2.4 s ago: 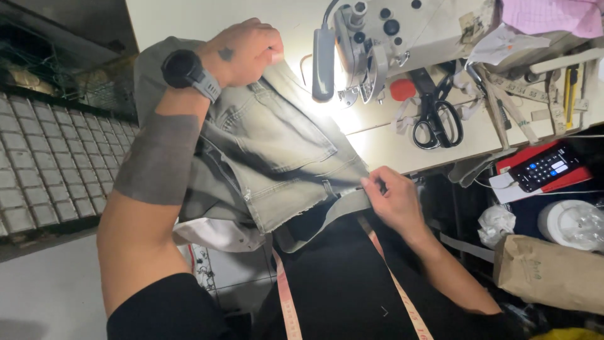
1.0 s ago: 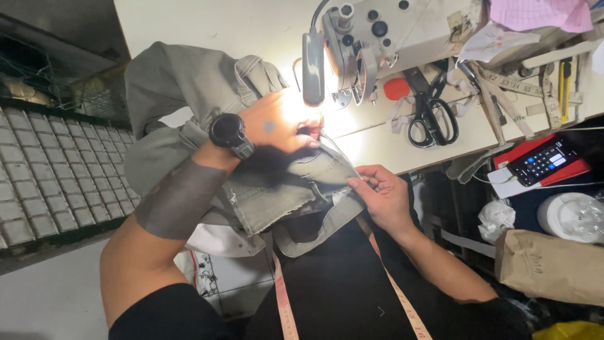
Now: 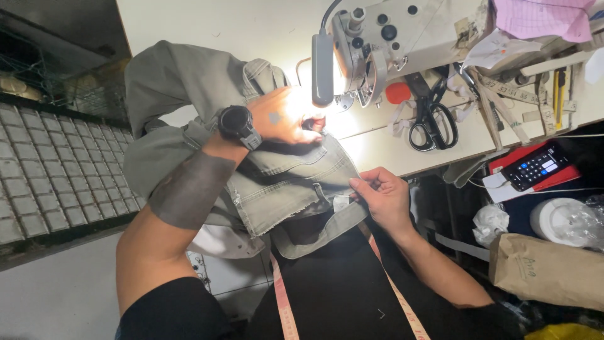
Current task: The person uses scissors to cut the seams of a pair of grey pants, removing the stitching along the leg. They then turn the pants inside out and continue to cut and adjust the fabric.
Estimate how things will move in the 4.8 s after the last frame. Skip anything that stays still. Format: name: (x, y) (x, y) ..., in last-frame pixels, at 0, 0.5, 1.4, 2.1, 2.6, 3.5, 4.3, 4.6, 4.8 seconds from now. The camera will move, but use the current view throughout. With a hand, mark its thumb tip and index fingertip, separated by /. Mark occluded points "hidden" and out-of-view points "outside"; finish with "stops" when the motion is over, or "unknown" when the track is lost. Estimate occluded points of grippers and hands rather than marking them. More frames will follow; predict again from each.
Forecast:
grey pants: (253, 165) (250, 159) (252, 158) (253, 161) (252, 168) (247, 167) (247, 169) (242, 163) (235, 157)
left hand: (321, 139)/(312, 129) (314, 131)/(301, 123) (309, 122)/(300, 116) (310, 116)/(291, 112) (319, 132)/(308, 111) (300, 135)/(276, 109) (300, 138)/(283, 112) (289, 118)/(278, 98) (268, 80)/(261, 83)
right hand: (351, 181)/(358, 179) (347, 182)/(359, 172) (349, 186)/(353, 183) (353, 184)/(359, 179) (313, 205)/(308, 204) (336, 185)/(313, 176) (319, 204)/(313, 202) (315, 205)/(305, 171) (315, 208)/(305, 172)

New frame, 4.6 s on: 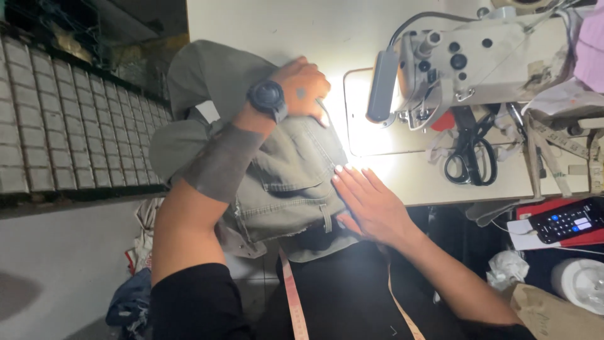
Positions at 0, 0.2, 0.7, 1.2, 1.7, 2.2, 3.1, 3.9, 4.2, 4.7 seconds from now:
grey pants: (272, 159) (266, 151) (260, 150) (260, 151) (255, 151) (259, 152) (260, 152) (255, 152) (261, 147) (262, 149)
left hand: (325, 123)/(318, 102) (312, 82)/(305, 84) (303, 98)/(309, 95) (298, 101)/(305, 79) (281, 94)/(300, 83) (299, 93)/(297, 88) (307, 98)/(303, 96) (306, 96)/(306, 97) (310, 87)/(309, 87) (314, 86)/(315, 80)
right hand: (337, 214)/(333, 179) (336, 217)/(333, 180) (336, 215)/(332, 177) (343, 208)/(334, 176) (310, 94)/(311, 98) (317, 93)/(317, 103) (307, 112)/(317, 107) (308, 91)/(329, 63) (327, 154)/(338, 151) (342, 199)/(357, 178)

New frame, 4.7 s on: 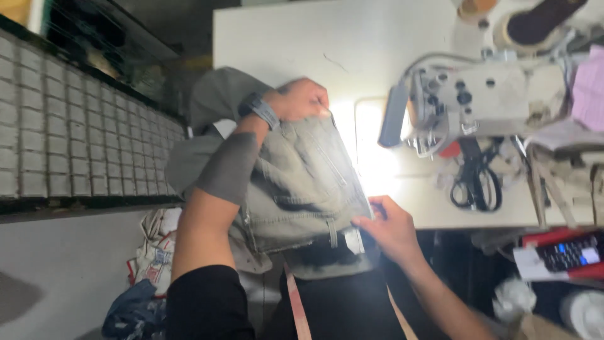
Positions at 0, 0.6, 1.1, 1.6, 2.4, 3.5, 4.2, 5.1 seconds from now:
grey pants: (276, 170) (281, 165) (277, 167) (274, 169) (281, 167) (280, 169) (258, 158) (269, 169)
left hand: (328, 114)/(329, 108) (326, 116)/(322, 111) (326, 117)/(322, 111) (328, 132)/(321, 125) (332, 129)/(328, 127) (324, 116)/(317, 118) (332, 114)/(331, 111) (356, 200)/(344, 166)
right hand: (351, 222)/(366, 202) (362, 219)/(367, 216) (364, 211)/(368, 212) (364, 212)/(366, 206) (362, 211)/(366, 194) (352, 199)/(345, 176) (358, 208)/(346, 188) (376, 215)/(371, 209)

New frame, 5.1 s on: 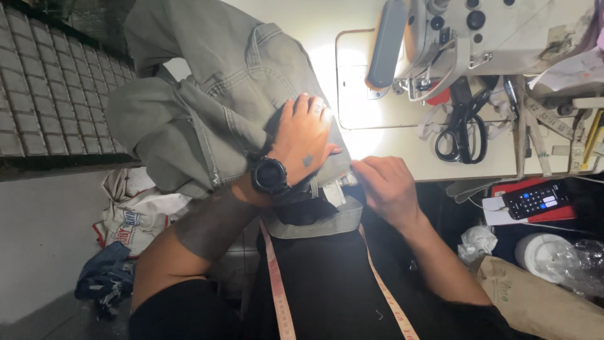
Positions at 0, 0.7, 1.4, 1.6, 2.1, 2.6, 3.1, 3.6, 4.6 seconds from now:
grey pants: (236, 118) (232, 119) (215, 102) (216, 102) (224, 107) (232, 109) (228, 109) stops
large black-handled scissors: (462, 119) (462, 119) (462, 119) (462, 119) (462, 119) (462, 119) (463, 116) (412, 225) (367, 222)
left hand: (335, 153)/(322, 114) (330, 143)/(321, 107) (304, 71)/(304, 63) (310, 84)/(300, 72) (329, 138)/(309, 68) (334, 156)/(326, 147) (341, 173)/(331, 177) (344, 167)/(331, 168) (342, 173)/(326, 169)
right hand: (357, 170)/(352, 163) (355, 178)/(348, 170) (340, 147)/(321, 124) (341, 148)/(322, 123) (357, 181)/(339, 158) (363, 181)/(359, 165) (455, 140)/(473, 124) (422, 271)/(411, 271) (363, 259)/(376, 271)

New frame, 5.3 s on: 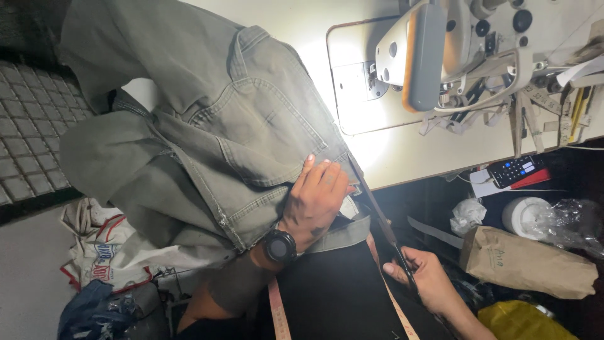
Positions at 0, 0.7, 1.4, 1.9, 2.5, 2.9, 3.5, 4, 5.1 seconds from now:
grey pants: (212, 134) (211, 132) (205, 132) (205, 134) (204, 131) (208, 133) (211, 130) (235, 143) (241, 140)
large black-handled scissors: (385, 227) (373, 205) (373, 207) (368, 197) (371, 201) (367, 192) (369, 188) (380, 187) (378, 188)
left hand: (357, 183)/(340, 183) (358, 182)/(340, 175) (354, 178)/(337, 176) (345, 172)/(336, 177) (339, 169)/(336, 176) (354, 180)/(338, 176) (363, 197)/(341, 187) (318, 118)/(318, 97) (323, 109)/(313, 60)
right hand: (384, 264)/(397, 274) (377, 243)/(376, 251) (370, 246)/(387, 251) (369, 234)/(386, 242) (367, 239)/(385, 244) (364, 229)/(376, 236) (362, 228)/(365, 233) (370, 220)/(398, 232) (370, 227)/(392, 234)

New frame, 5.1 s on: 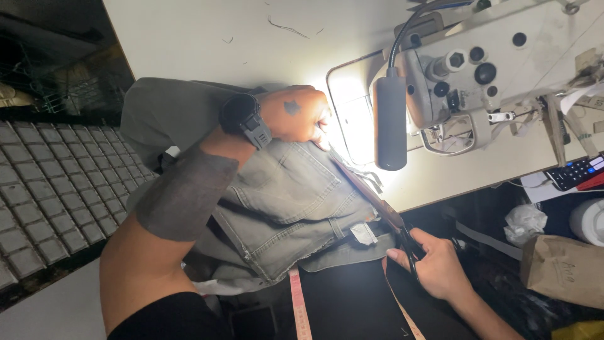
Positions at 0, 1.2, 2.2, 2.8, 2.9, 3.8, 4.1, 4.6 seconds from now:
grey pants: (253, 189) (245, 182) (242, 183) stops
large black-handled scissors: (390, 215) (385, 208) (383, 203) (382, 207) (384, 206) (382, 200) stops
left hand: (325, 149)/(306, 113) (308, 125)/(298, 119) (306, 129)/(302, 121) (307, 130)/(300, 121) (301, 124)/(300, 118) (304, 128)/(305, 121) (310, 131)/(309, 125) (309, 132)/(305, 126)
right hand: (390, 252)/(413, 257) (385, 248)/(397, 252) (380, 241)/(389, 240) (380, 243)/(386, 243) (381, 242)/(388, 242) (378, 236)/(395, 240) stops

